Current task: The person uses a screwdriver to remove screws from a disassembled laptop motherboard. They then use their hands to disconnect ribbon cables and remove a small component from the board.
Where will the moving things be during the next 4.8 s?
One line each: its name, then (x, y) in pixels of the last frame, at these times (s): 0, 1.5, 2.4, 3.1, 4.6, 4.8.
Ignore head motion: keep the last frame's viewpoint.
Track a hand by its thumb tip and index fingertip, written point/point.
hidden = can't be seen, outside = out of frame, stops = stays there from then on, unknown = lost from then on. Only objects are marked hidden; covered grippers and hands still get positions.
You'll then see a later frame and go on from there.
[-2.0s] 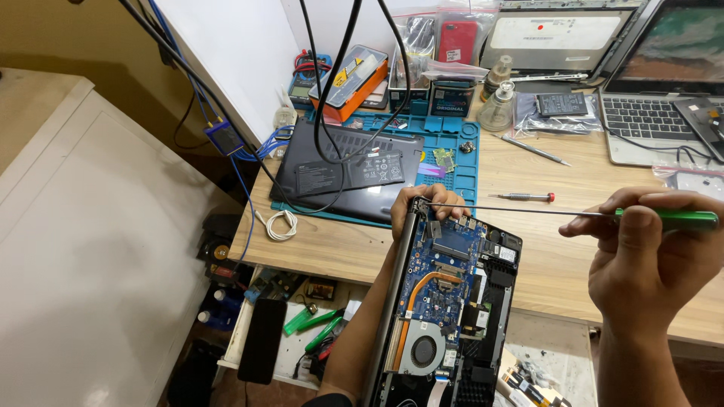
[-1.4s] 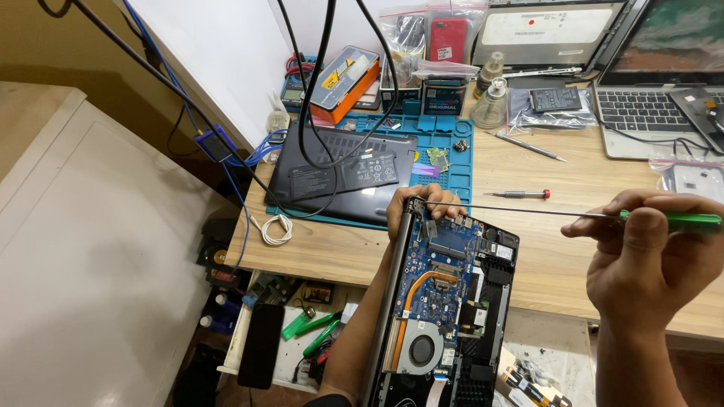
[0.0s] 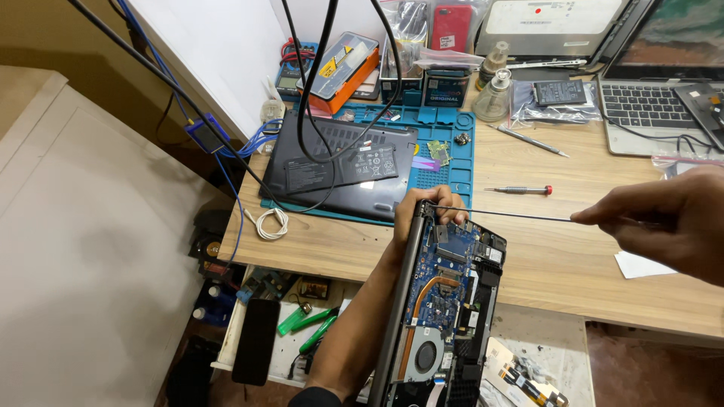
opened laptop with exposed blue motherboard: (441, 313) (445, 316) (444, 314) (445, 313) (450, 327) (450, 327)
long green-handled screwdriver: (566, 220) (565, 217) (556, 217) (559, 227) (551, 231) (537, 225)
left hand: (433, 198)/(438, 220) (444, 193)/(441, 222) (442, 197)/(437, 225) (440, 196)/(436, 224) (421, 204)/(424, 232) (417, 204)/(421, 232)
right hand: (604, 229)/(578, 232) (588, 227)/(577, 231) (584, 223)/(567, 227) (606, 248)/(569, 233) (615, 233)/(643, 223) (584, 220)/(639, 199)

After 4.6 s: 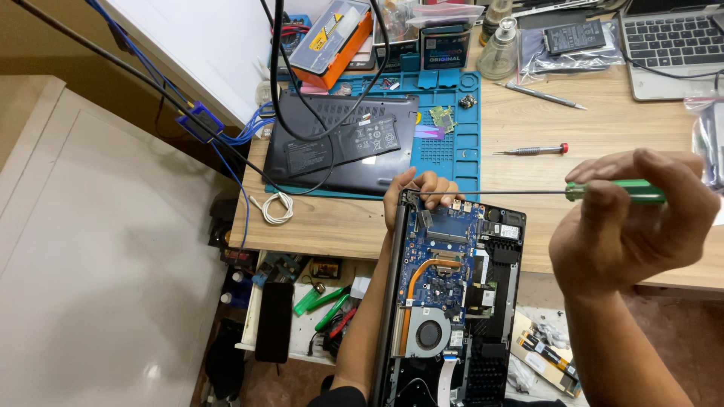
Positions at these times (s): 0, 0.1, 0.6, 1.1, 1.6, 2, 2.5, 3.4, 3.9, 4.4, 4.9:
opened laptop with exposed blue motherboard: (454, 298) (453, 299) (452, 300) (445, 305) (433, 297) (432, 294) (489, 278) (509, 235) (505, 223) (506, 212) (505, 214)
long green-handled screwdriver: (545, 192) (533, 187) (533, 188) (528, 300) (527, 344) (542, 345) (661, 275) (637, 234) (642, 288) (626, 286) (623, 291)
left hand: (417, 174)/(422, 203) (412, 175)/(418, 203) (414, 174)/(419, 204) (393, 186)/(398, 209) (372, 193)/(377, 208) (345, 198)/(356, 208) (357, 232)/(374, 202) (411, 266)/(431, 257) (414, 258)/(435, 249) (403, 233)/(413, 231) (407, 243)/(412, 232)
right hand: (617, 187)/(651, 173) (587, 175)/(647, 146) (593, 194)/(638, 146) (683, 244)/(685, 226) (522, 345)/(506, 344) (525, 353)/(519, 337) (639, 269)/(626, 261) (616, 234)/(617, 221) (611, 286)/(622, 255) (584, 290)/(618, 253) (581, 294)/(616, 256)

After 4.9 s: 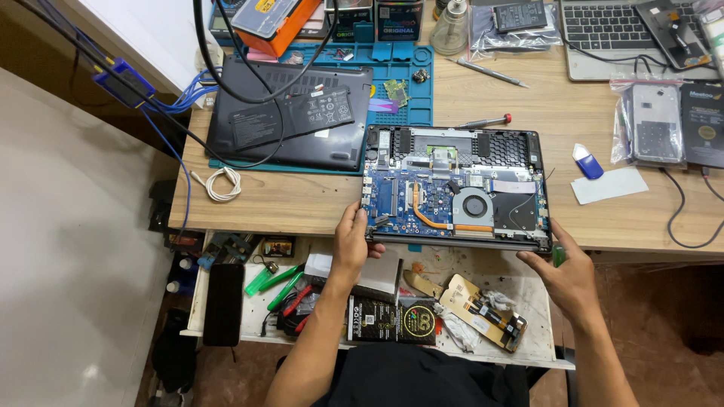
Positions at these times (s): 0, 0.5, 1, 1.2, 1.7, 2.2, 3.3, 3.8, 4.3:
opened laptop with exposed blue motherboard: (456, 187) (454, 180) (455, 175) (454, 174) (447, 169) stops
long green-handled screwdriver: (558, 253) (555, 246) (555, 243) (555, 241) (534, 223) (511, 226) (494, 267) (480, 262) (480, 262)
left hand: (362, 218)/(367, 207) (364, 228)/(366, 211) (390, 241)/(366, 207) (389, 241)/(366, 209) (387, 238)/(371, 206) (382, 236)/(380, 231) outside/(501, 371) (367, 212)/(360, 189) (387, 236)/(361, 182)
right hand: (522, 259)/(552, 223) (522, 248)/(551, 220) (523, 243)/(556, 220) (523, 243)/(553, 219) (589, 232)/(574, 208) (561, 225)/(550, 212) (499, 273)/(515, 270) (533, 199)/(533, 190) (467, 108)/(460, 107)

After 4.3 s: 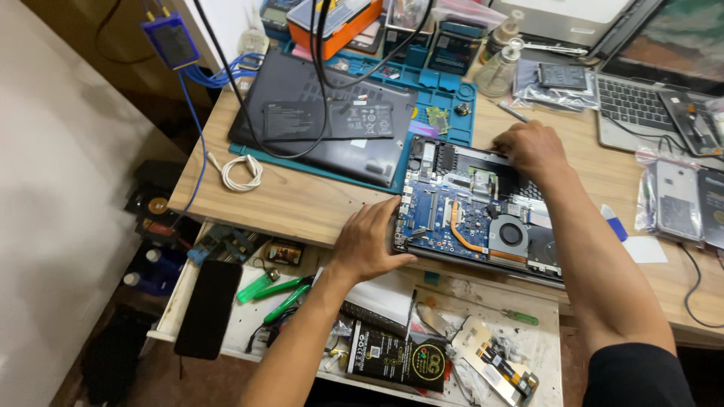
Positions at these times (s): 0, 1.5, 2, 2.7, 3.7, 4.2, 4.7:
small silver screwdriver with red cap: hidden (431, 242) (429, 241) (413, 233) (412, 241) (414, 241) (500, 260)
left hand: (417, 267)/(399, 204) (404, 262)/(408, 257) (403, 261)/(408, 256) (416, 269)/(393, 249) (414, 270)/(394, 259) (413, 270)/(394, 260) (420, 261)/(403, 242)
right hand: (506, 154)/(498, 151) (438, 253)/(436, 246) (435, 252)/(435, 245) (427, 239)/(421, 238) (427, 241)/(423, 244) (430, 241)/(428, 242) (502, 267)/(503, 256)

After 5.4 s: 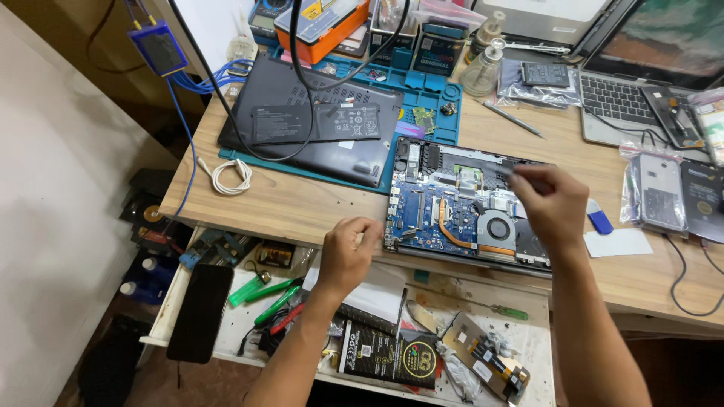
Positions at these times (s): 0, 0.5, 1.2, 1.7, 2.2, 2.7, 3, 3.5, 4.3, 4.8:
opened laptop with exposed blue motherboard: (471, 206) (471, 206) (471, 206) (471, 206) (471, 206) (471, 206) (471, 206) (471, 206) (475, 210) (481, 219)
long green-handled screwdriver: (486, 306) (486, 306) (486, 305) (511, 323) (504, 362) (481, 373) (473, 370) (532, 298) (607, 205) (613, 248)
small silver screwdriver with red cap: (508, 172) (490, 134) (498, 137) stops
left hand: (390, 238)/(383, 240) (401, 271)/(382, 222) (401, 267)/(384, 223) (398, 272)/(391, 253) (490, 354)/(486, 341) (492, 343)/(485, 324) (487, 328)/(479, 306) (390, 245)/(398, 251) (404, 202)/(383, 199) (393, 213)/(396, 211)
right hand: (511, 187)/(515, 176) (501, 142)/(500, 134) (504, 328)/(494, 317) (550, 354)/(541, 344) (529, 393)/(522, 391) outside outside (554, 330)/(552, 326) (570, 253)/(566, 255) (589, 263)/(572, 279)

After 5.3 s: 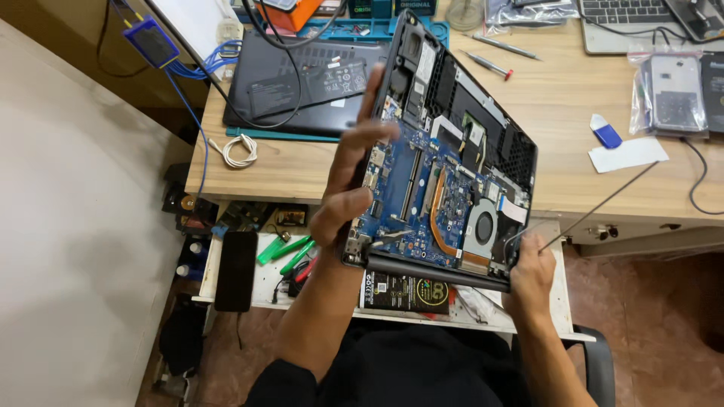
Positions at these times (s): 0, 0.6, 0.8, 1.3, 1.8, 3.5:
opened laptop with exposed blue motherboard: (443, 164) (388, 149) (386, 111) (407, 73) (418, 73) (442, 10)
long green-handled screwdriver: (577, 223) (486, 197) (474, 187) (479, 186) (465, 179) (500, 163)
left hand: (365, 203)/(380, 127) (298, 123)/(351, 149) (286, 60)/(338, 93) (362, 0)/(394, 45) outside/(418, 38) outside/(403, 28)
right hand: (531, 238)/(518, 258) (464, 220)/(451, 241) (461, 209)/(440, 206) (439, 221)/(448, 192) (437, 216)/(443, 197) (570, 210)/(546, 182)

